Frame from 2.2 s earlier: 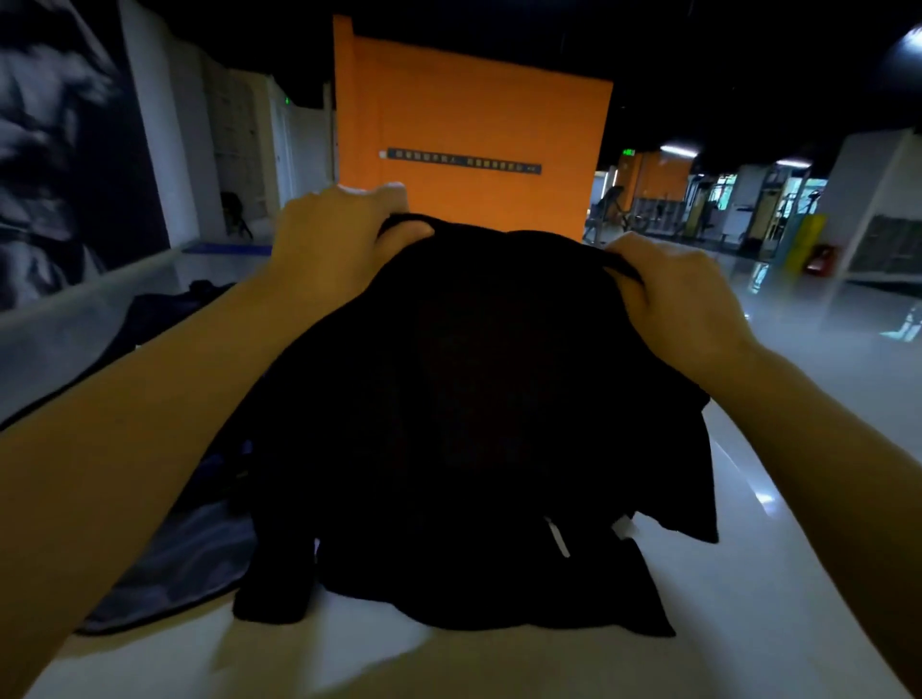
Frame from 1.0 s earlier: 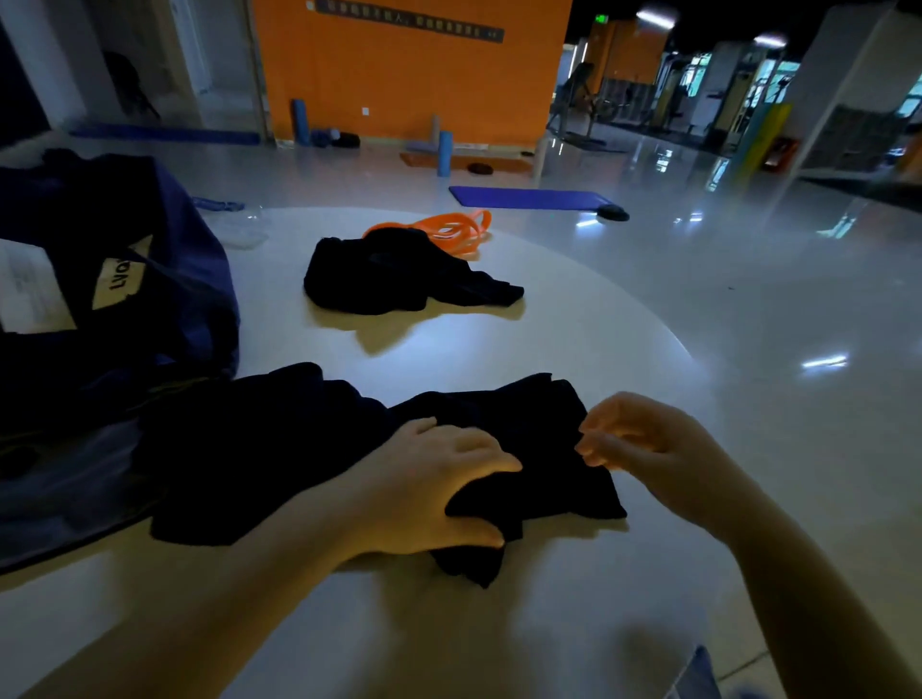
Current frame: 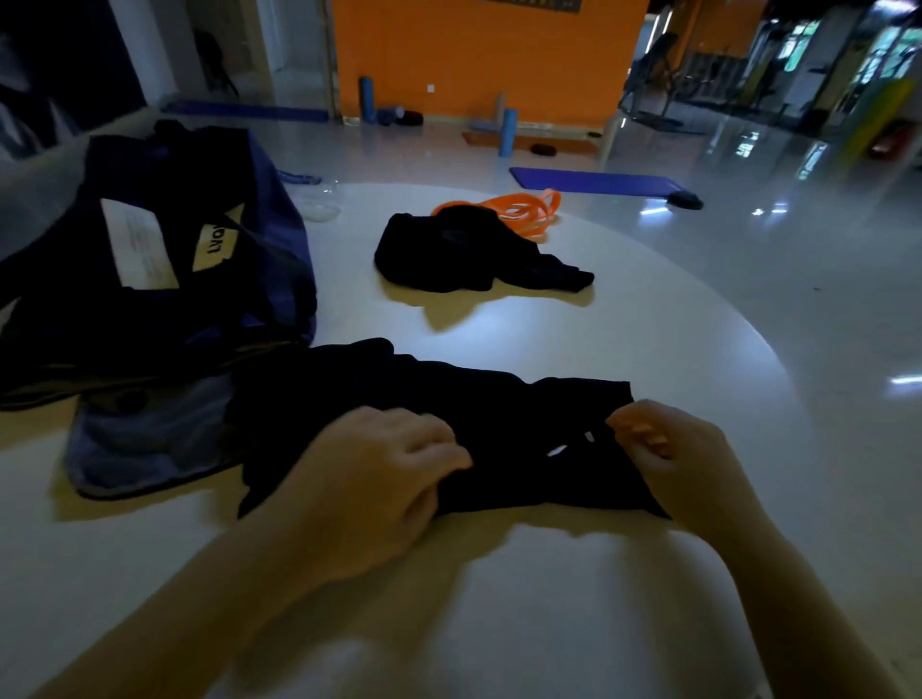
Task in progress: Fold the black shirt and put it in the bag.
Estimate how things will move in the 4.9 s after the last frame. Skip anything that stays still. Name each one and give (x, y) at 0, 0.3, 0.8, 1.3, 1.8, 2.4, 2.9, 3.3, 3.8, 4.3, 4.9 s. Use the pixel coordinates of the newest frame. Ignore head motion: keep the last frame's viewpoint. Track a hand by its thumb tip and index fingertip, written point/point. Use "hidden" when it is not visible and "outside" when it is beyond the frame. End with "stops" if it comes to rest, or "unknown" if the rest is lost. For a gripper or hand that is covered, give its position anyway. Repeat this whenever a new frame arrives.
black T-shirt with gray shoulder stripes: (454, 418) (483, 426) (470, 428) (440, 275) (505, 8) outside hidden hidden (550, 329) (509, 436) (555, 472)
left hand: (440, 480)/(461, 474) (476, 479)/(465, 485) (394, 325)/(400, 337) outside/(255, 1) outside unknown
right hand: (624, 436)/(607, 426) (645, 416)/(632, 400) (611, 389)/(591, 378) (693, 20)/(684, 33) unknown

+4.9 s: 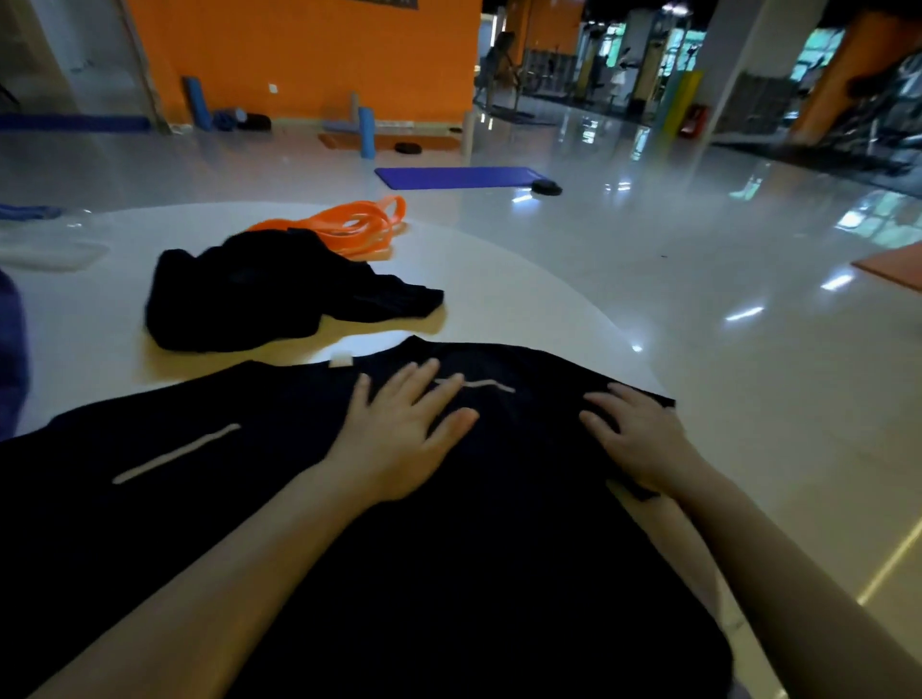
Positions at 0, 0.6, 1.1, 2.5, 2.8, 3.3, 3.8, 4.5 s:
black T-shirt with gray shoulder stripes: (418, 569) (460, 560) (457, 552) (420, 544) (416, 562) (423, 551) (383, 609) (322, 570)
left hand: (474, 405)/(461, 364) (580, 402)/(552, 355) (582, 405)/(544, 346) (496, 389)/(508, 387) (484, 436)/(481, 415) (521, 419)/(514, 374) (298, 479)/(298, 437) outside
right hand: (584, 410)/(585, 389) (645, 400)/(669, 382) (678, 407)/(691, 422) (607, 461)/(595, 415) (558, 488)/(546, 439) (572, 478)/(551, 453) (496, 470)/(492, 451) (28, 626)/(78, 514)

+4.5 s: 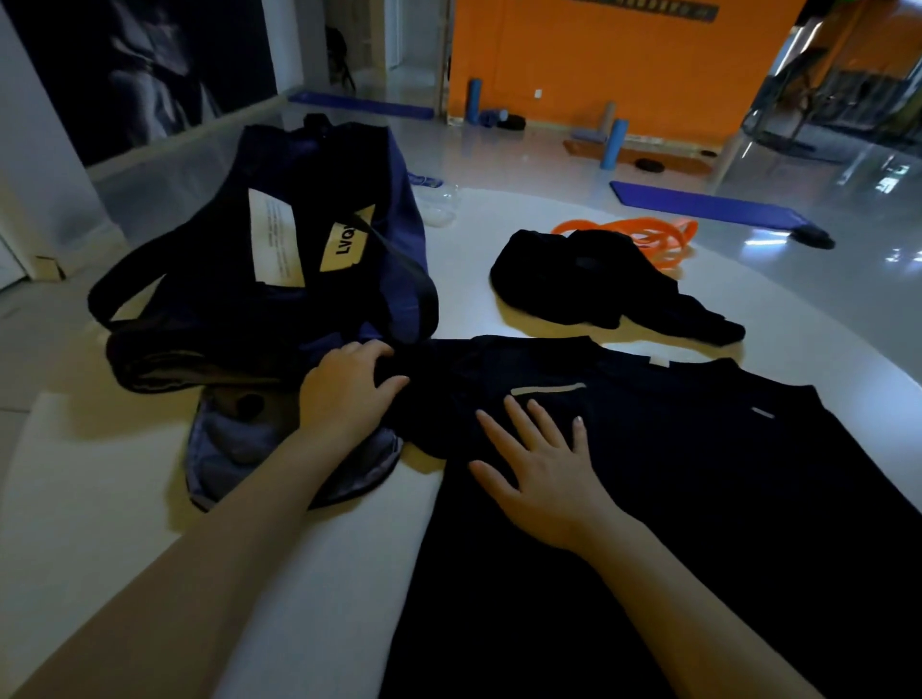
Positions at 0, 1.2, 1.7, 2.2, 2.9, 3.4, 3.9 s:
black T-shirt with gray shoulder stripes: (648, 526) (654, 589) (652, 584) (680, 555) (710, 547) (657, 561) (655, 534)
left hand: (405, 369)/(386, 347) (530, 492)/(556, 431) (464, 459)/(482, 436) (449, 476)/(479, 448) (539, 488)/(533, 429) (574, 391)/(547, 348) (549, 348)/(522, 321)
right hand: (481, 462)/(479, 403) (620, 393)/(612, 386) (599, 436)/(606, 406) (522, 503)/(505, 479) (574, 477)/(572, 430) (758, 444)/(779, 409) (811, 415)/(840, 398)

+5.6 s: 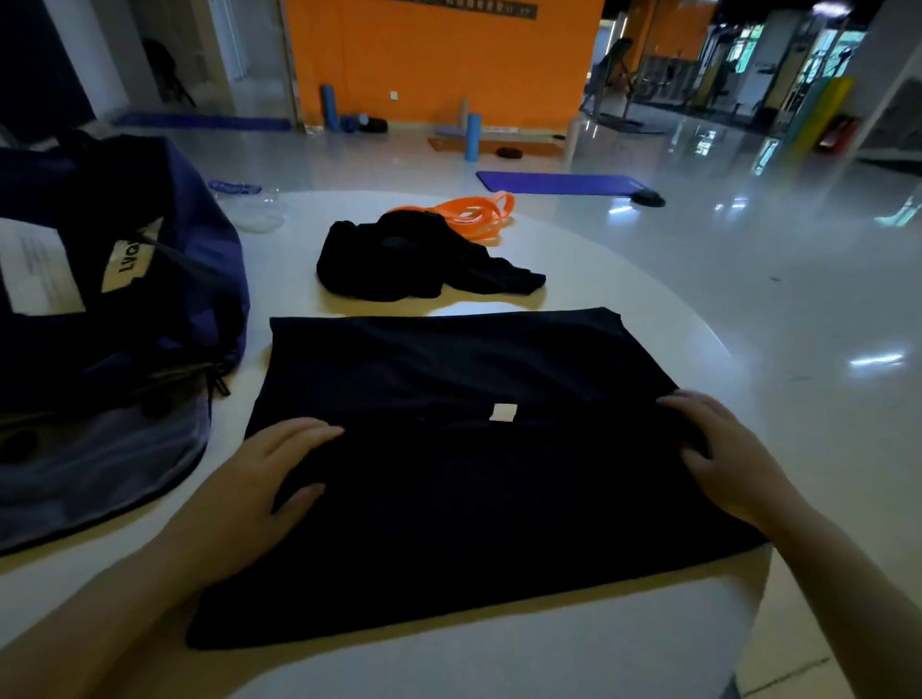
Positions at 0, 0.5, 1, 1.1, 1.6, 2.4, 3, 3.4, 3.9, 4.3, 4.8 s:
black T-shirt with gray shoulder stripes: (475, 461) (473, 462) (467, 469) (469, 474) (460, 498) (436, 499) (433, 499) (448, 489) (442, 490) stops
right hand: (679, 451)/(656, 408) (670, 484)/(677, 456) (655, 502)/(659, 460) (652, 514)/(657, 466) (590, 491)/(598, 460) (462, 474)/(468, 439) (478, 476)/(470, 464) (659, 517)/(630, 475) (680, 477)/(661, 466) (683, 503)/(660, 464) (721, 476)/(701, 457)

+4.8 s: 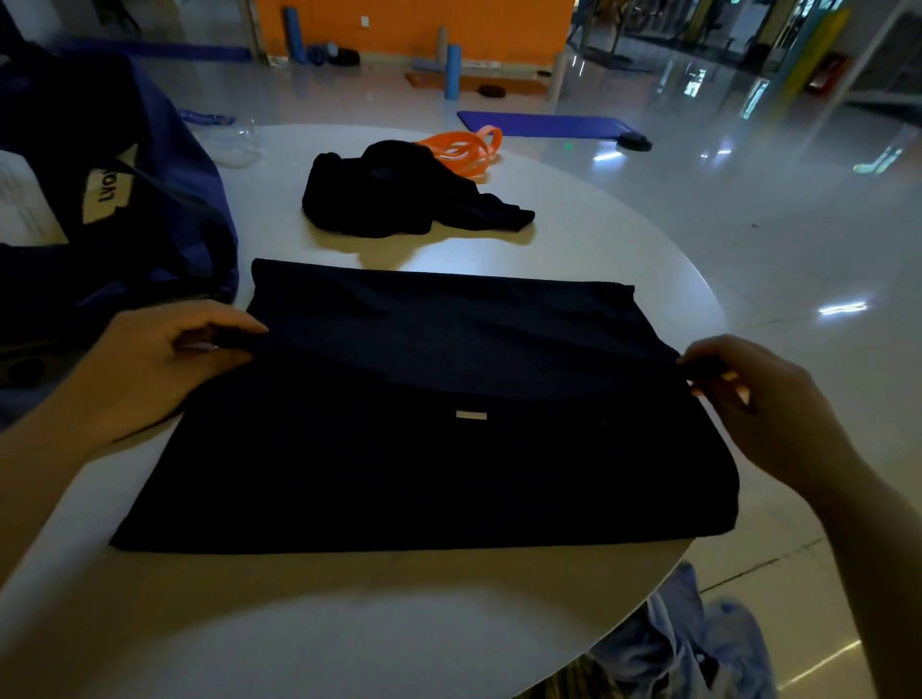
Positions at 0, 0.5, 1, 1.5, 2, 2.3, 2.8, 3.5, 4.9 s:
black T-shirt with gray shoulder stripes: (447, 404) (441, 415) (441, 419) (433, 420) (445, 409) (466, 402) (486, 401) (490, 419) (431, 435)
left hand: (246, 355)/(267, 339) (223, 460)/(254, 441) (340, 492)/(345, 479) (328, 560)/(367, 496) (425, 600)/(431, 523) (513, 615)/(525, 524) (280, 354)/(284, 328) (252, 361)/(261, 348) (336, 229)/(333, 217)
right hand: (694, 380)/(678, 364) (703, 483)/(679, 455) (487, 514)/(482, 474) (486, 538)/(469, 511) (645, 448)/(628, 396) (665, 409)/(645, 359) (424, 571)/(409, 482) (334, 612)/(382, 564) (580, 428)/(536, 355)

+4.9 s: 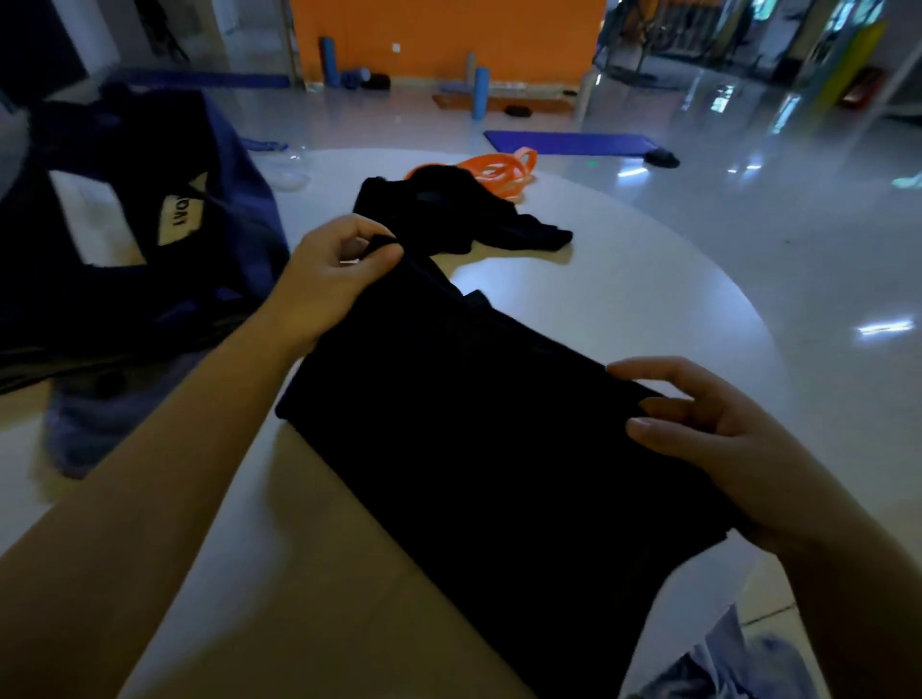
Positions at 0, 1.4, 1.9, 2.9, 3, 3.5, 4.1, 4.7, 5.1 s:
black T-shirt with gray shoulder stripes: (497, 454) (504, 428) (510, 435) (500, 448) (500, 439) (469, 493) (510, 549) (508, 522) (537, 519)
left hand: (399, 253)/(400, 243) (540, 329)/(527, 302) (515, 468)/(522, 415) (403, 546)/(421, 526) (422, 516)/(431, 502) (420, 631)/(435, 516) (365, 422)/(377, 445) (478, 425)/(479, 396) (528, 523)/(524, 413)
right hand: (664, 454)/(604, 378) (648, 422)/(625, 395) (623, 445)/(616, 413) (590, 570)/(575, 541) (590, 529)/(581, 508) (615, 548)/(579, 528) (580, 454)/(574, 442) (556, 413)/(586, 435) (566, 410)/(576, 402)

